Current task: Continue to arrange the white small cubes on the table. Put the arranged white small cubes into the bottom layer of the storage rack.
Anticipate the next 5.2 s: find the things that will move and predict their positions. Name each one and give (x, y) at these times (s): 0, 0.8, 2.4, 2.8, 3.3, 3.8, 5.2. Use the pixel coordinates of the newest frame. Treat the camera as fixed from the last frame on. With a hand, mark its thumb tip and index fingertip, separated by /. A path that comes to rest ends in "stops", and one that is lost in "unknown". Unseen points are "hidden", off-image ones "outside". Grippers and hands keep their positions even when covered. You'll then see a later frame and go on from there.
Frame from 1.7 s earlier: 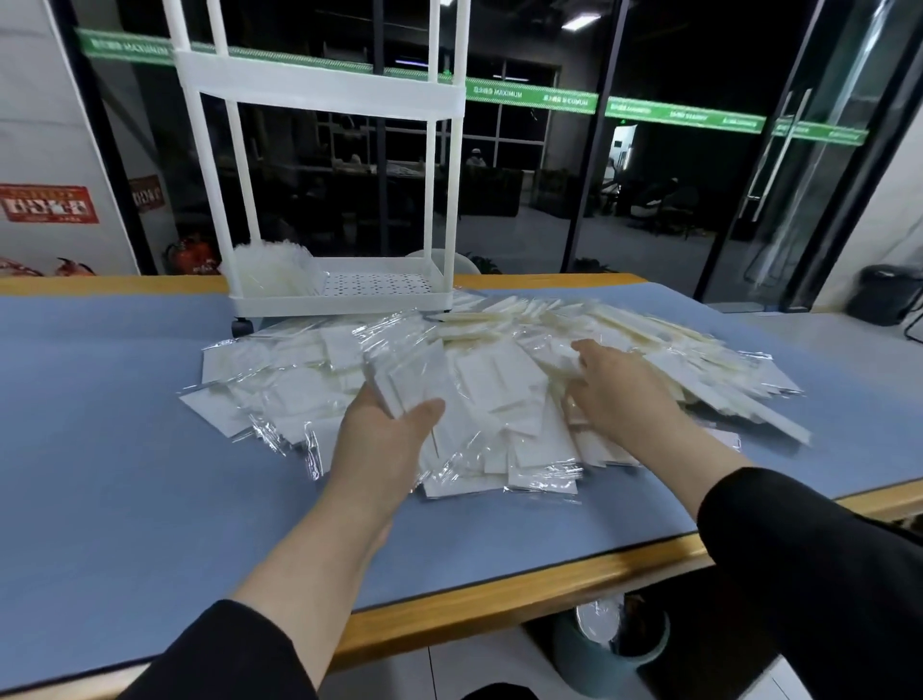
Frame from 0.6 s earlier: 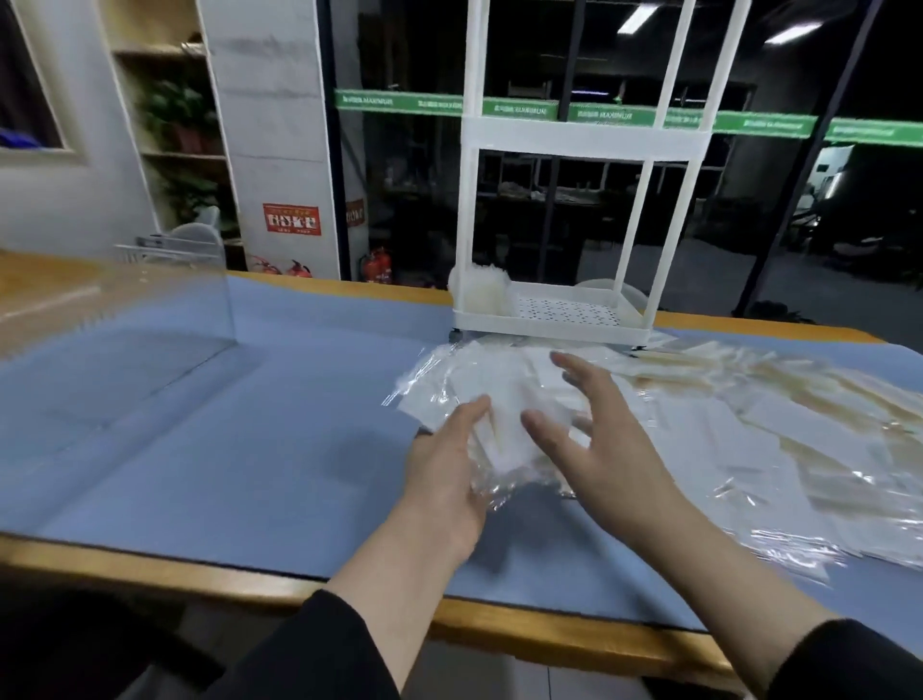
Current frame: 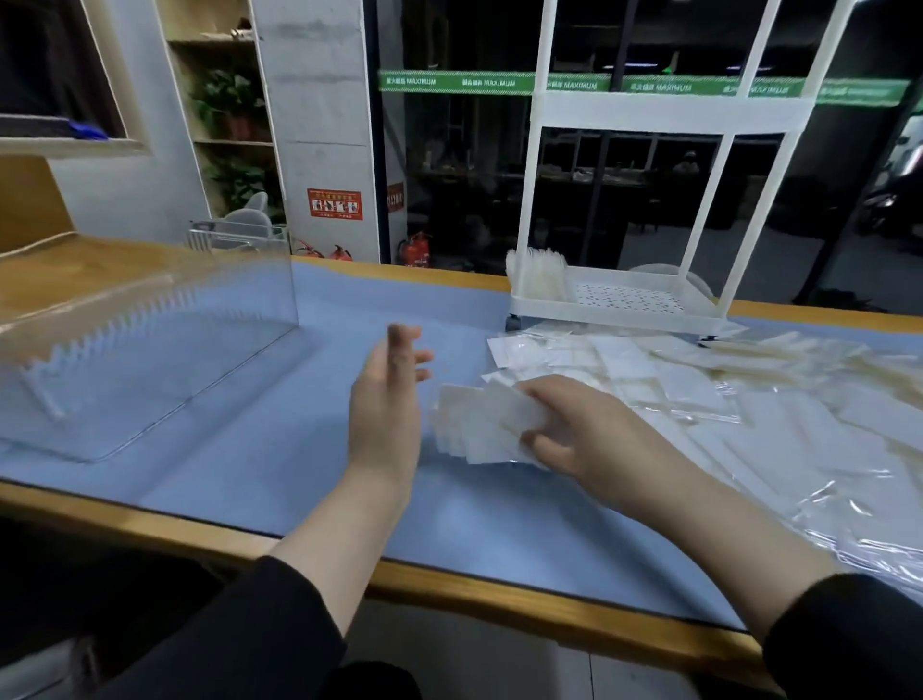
stack of white wrapped packets: (487, 423) (526, 383) (579, 280) stops
left hand: (390, 312)/(428, 337) (511, 398)/(500, 341) (496, 247)/(512, 250) (500, 245)/(512, 250) (474, 240)/(485, 250) (539, 266)/(542, 292) (583, 332)/(573, 349)
right hand: (529, 436)/(509, 401) (553, 406)/(551, 362) (603, 268)/(618, 235) (579, 264)/(582, 281) (607, 239)/(606, 254) (640, 362)/(640, 338) (658, 474)/(618, 399)

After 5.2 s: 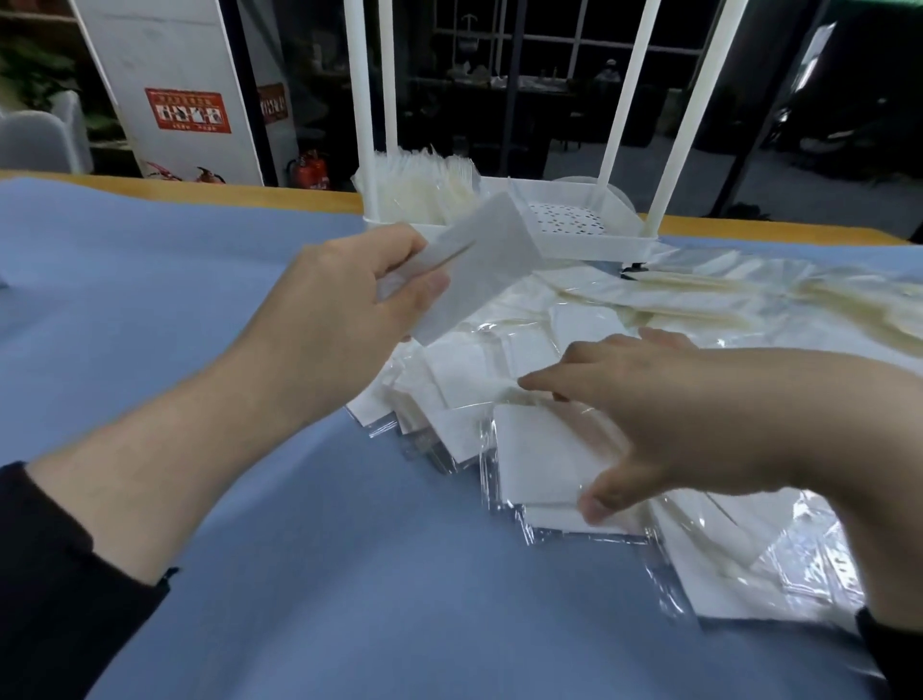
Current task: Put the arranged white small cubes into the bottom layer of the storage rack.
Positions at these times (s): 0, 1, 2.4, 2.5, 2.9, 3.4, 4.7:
thick stack of white wrapped packets: (464, 266) (531, 287) (491, 261) (486, 277) (469, 285) (500, 301) (519, 379)
white wrapped packet: (555, 455) (562, 269) hidden hidden hidden hidden hidden
white wrapped packet: hidden hidden (682, 523) (681, 509) (753, 425) (511, 324) hidden
left hand: (441, 271)/(425, 303) (509, 268)/(532, 266) (449, 327)/(430, 331) (450, 332)/(449, 334) (448, 343)/(465, 313) (459, 303)/(482, 309) (507, 397)/(488, 402)
right hand: (565, 503)/(508, 376) (547, 225)/(542, 230) (653, 632)/(677, 492) (645, 591)/(688, 532) (787, 394)/(846, 455) (565, 270)/(548, 259) (756, 491)/(829, 378)

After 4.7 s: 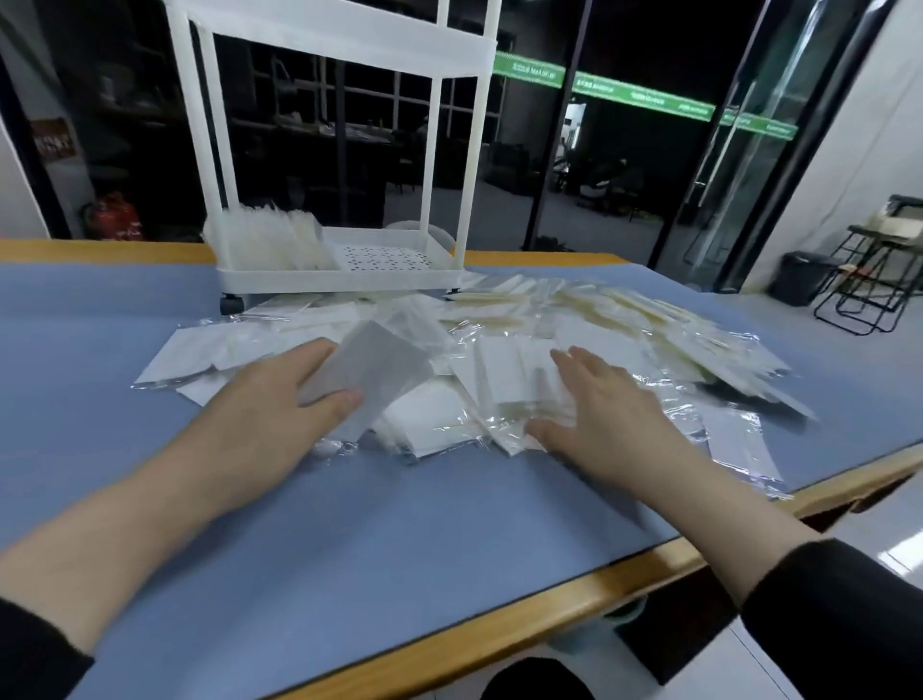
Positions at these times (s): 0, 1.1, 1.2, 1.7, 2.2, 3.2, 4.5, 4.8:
thick stack of white wrapped packets: (368, 372) (301, 292) (336, 355) (331, 392) (361, 446) (423, 345) (277, 438) (245, 484)
white wrapped packet: (526, 382) (369, 382) (363, 389) hidden hidden hidden hidden hidden
white wrapped packet: hidden hidden hidden hidden hidden (557, 408) (348, 372) hidden
left hand: (361, 385)/(349, 393) (287, 297)/(311, 303) (322, 309)/(332, 336) (331, 401)/(320, 358) (311, 377)/(325, 393) (409, 375)/(393, 359) (241, 465)/(203, 415) (226, 486)/(173, 395)
right hand: (526, 420)/(556, 347) (392, 363)/(404, 377) (366, 355)/(399, 361) (343, 390)/(345, 359) (354, 461)/(378, 362) (537, 447)/(570, 385) (403, 383)/(368, 370) (294, 388)/(277, 400)

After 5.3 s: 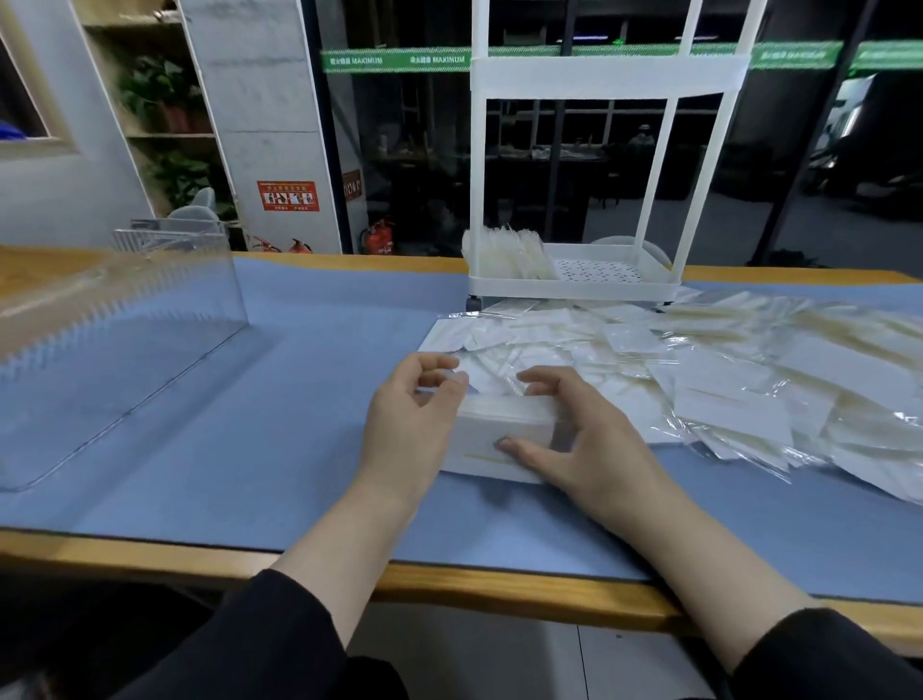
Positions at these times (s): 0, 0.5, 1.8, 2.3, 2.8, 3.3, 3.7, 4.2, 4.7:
thick stack of white wrapped packets: (498, 434) (531, 416) (918, 445) outside outside outside (913, 443) (876, 426) (456, 406)
small bunch of white wrapped packets: hidden hidden outside outside outside outside outside outside (509, 322)
left hand: (457, 369)/(462, 373) (522, 448)/(516, 400) (882, 468)/(881, 429) (916, 506)/(908, 428) (921, 518)/(915, 443) (884, 472)/(882, 431) (868, 463)/(868, 421) (830, 451)/(842, 416) (425, 426)/(410, 393)
right hand: (500, 443)/(516, 377) (570, 429)/(565, 374) outside outside outside outside outside outside (540, 325)/(531, 325)

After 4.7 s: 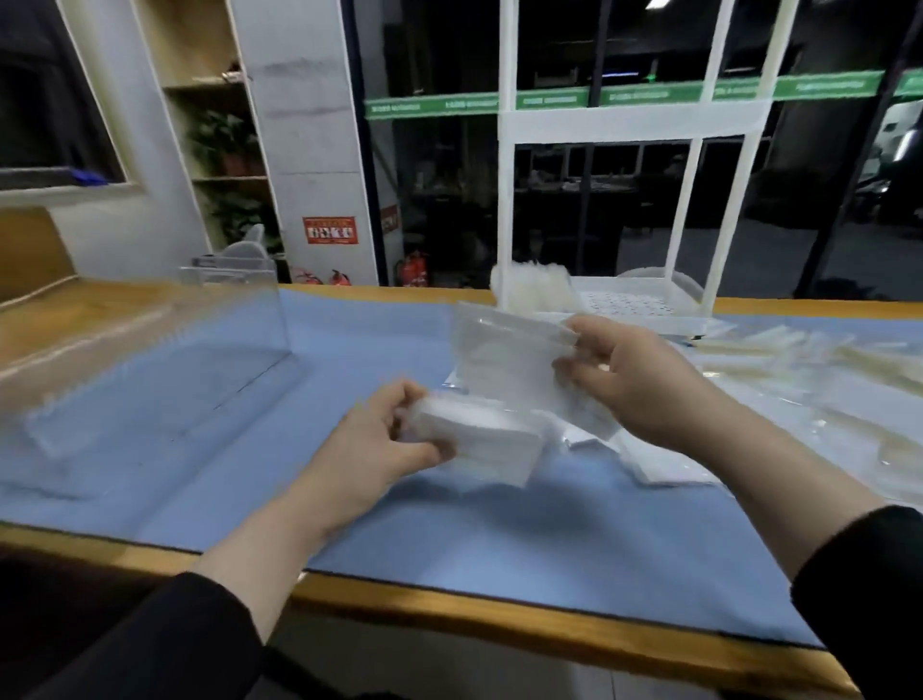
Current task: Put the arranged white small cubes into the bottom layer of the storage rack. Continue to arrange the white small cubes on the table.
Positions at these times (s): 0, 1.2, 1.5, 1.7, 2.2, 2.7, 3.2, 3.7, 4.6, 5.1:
thick stack of white wrapped packets: (479, 437) (449, 440) (442, 445) (450, 445) (459, 452) (469, 452) (471, 445) (541, 378) (618, 257) (594, 278)
small bunch of white wrapped packets: (522, 364) (522, 378) (458, 450) hidden hidden hidden hidden hidden hidden hidden
left hand: (449, 456)/(435, 423) (433, 463)/(415, 420) (421, 451)/(420, 401) (444, 460)/(425, 412) (401, 384)/(406, 430) (415, 404)/(430, 394) (416, 371)/(431, 391) (501, 393)/(507, 362) (481, 245)/(492, 245) (503, 262)/(514, 261)
right hand: (560, 361)/(552, 361) (583, 365)/(571, 358) (492, 429)/(490, 423) (466, 437)/(484, 393) (469, 466)/(479, 398) (479, 469)/(484, 398) (496, 456)/(497, 420) (559, 398)/(566, 372) (634, 256)/(650, 250) (606, 273)/(620, 272)

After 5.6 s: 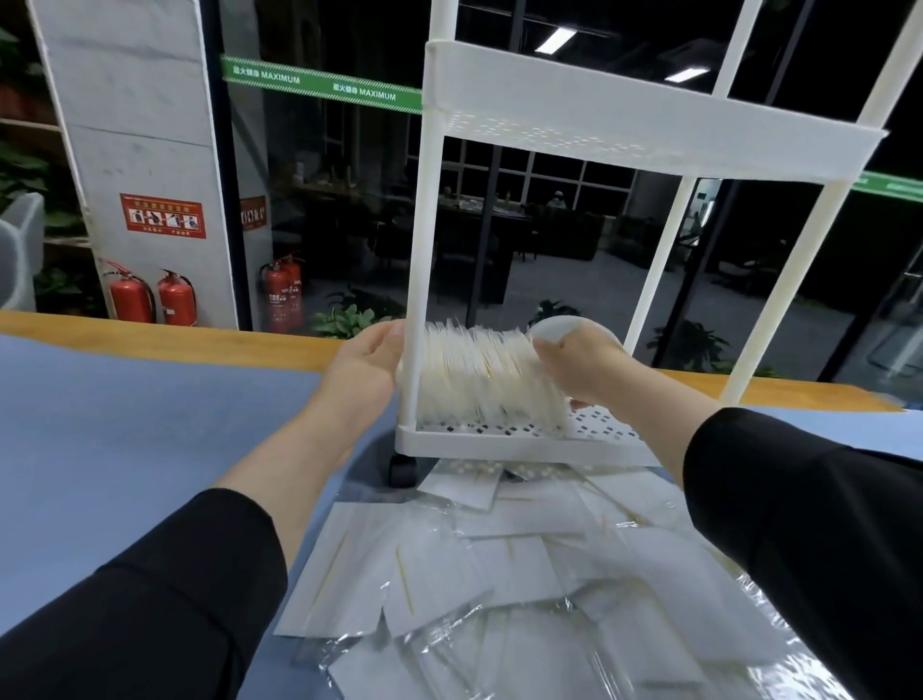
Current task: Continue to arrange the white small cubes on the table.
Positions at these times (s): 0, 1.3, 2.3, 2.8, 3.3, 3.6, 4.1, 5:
thick stack of white wrapped packets: (534, 381) (890, 698) stops
thin stack of white wrapped packets: hidden (655, 646) (697, 632) outside outside (645, 626) (580, 551) outside
left hand: (403, 322)/(425, 328) outside/(621, 651) (608, 664)/(620, 591) (610, 682)/(605, 684) outside/(636, 683) (605, 641)/(609, 648) (545, 613)/(537, 579) outside
right hand: (543, 321)/(555, 368) outside/(668, 565) (766, 587)/(740, 599) outside/(695, 615) outside/(664, 650) (710, 697)/outside (679, 649)/(705, 686) (650, 681)/(714, 548)

